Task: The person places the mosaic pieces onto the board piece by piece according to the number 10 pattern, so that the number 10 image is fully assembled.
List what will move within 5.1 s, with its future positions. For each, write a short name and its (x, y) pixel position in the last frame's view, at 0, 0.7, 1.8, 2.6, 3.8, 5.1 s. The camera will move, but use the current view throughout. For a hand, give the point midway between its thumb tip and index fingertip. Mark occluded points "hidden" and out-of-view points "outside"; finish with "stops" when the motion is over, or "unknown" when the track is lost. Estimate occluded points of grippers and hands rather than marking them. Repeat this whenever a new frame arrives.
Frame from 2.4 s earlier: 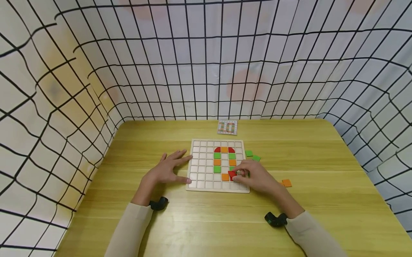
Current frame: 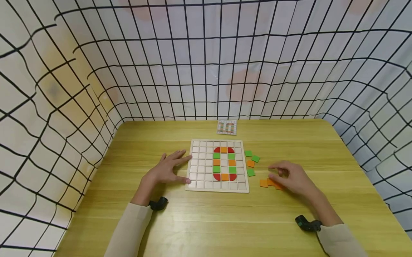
orange square tile: hidden hidden (282, 171) (223, 152) (195, 149) (195, 149)
right hand: (271, 172) (287, 177) (282, 172) (224, 153) (198, 149) (255, 153)

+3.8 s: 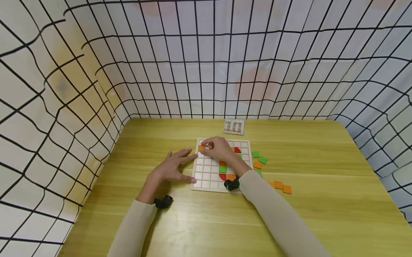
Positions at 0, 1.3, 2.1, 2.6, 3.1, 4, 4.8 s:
green square tile: (263, 160) hidden (269, 159) (269, 159) (268, 156) (232, 147) (210, 147)
right hand: (204, 148) (263, 154) (271, 160) (273, 161) (271, 157) (235, 148) (213, 148)

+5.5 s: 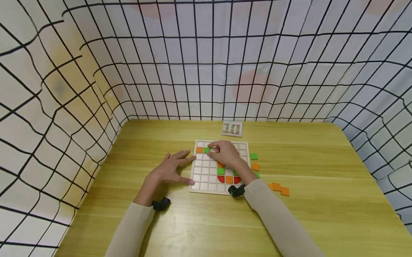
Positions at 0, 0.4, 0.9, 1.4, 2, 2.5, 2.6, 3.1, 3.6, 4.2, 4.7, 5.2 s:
orange square tile: (285, 191) (285, 191) (285, 191) (285, 191) (284, 188) (285, 186) (285, 186) (281, 181) (268, 169) (241, 159) (220, 156) (208, 156)
right hand: (210, 150) (218, 150) (242, 154) (273, 169) (287, 187) (288, 187) (288, 187) (285, 182) (271, 170) (245, 161) (224, 158) (212, 157)

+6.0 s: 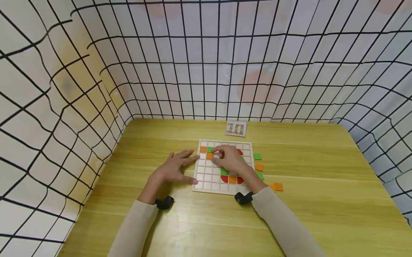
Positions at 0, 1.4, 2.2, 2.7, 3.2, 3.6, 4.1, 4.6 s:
green square tile: (257, 156) (263, 156) (264, 157) (257, 153) (244, 154) (231, 157) (215, 161) (210, 162)
right hand: (214, 156) (267, 156) (268, 158) (260, 155) (247, 156) (234, 158) (218, 162) (213, 163)

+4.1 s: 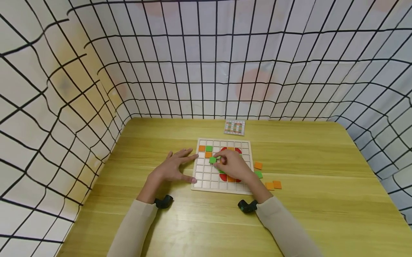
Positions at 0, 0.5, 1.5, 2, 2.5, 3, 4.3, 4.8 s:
orange square tile: (277, 184) (277, 184) (277, 184) (277, 184) (277, 184) (279, 184) (261, 170) (240, 166)
right hand: (216, 161) (212, 161) (227, 162) (254, 165) (274, 173) (280, 177) (262, 172) (244, 169)

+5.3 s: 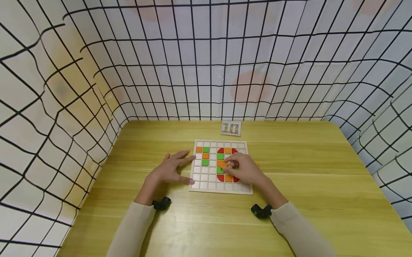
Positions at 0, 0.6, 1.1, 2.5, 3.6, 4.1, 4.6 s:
orange square tile: (223, 165) (206, 168) stops
right hand: (226, 167) (209, 169) (207, 170) (240, 167) (260, 175) (259, 175) (256, 173)

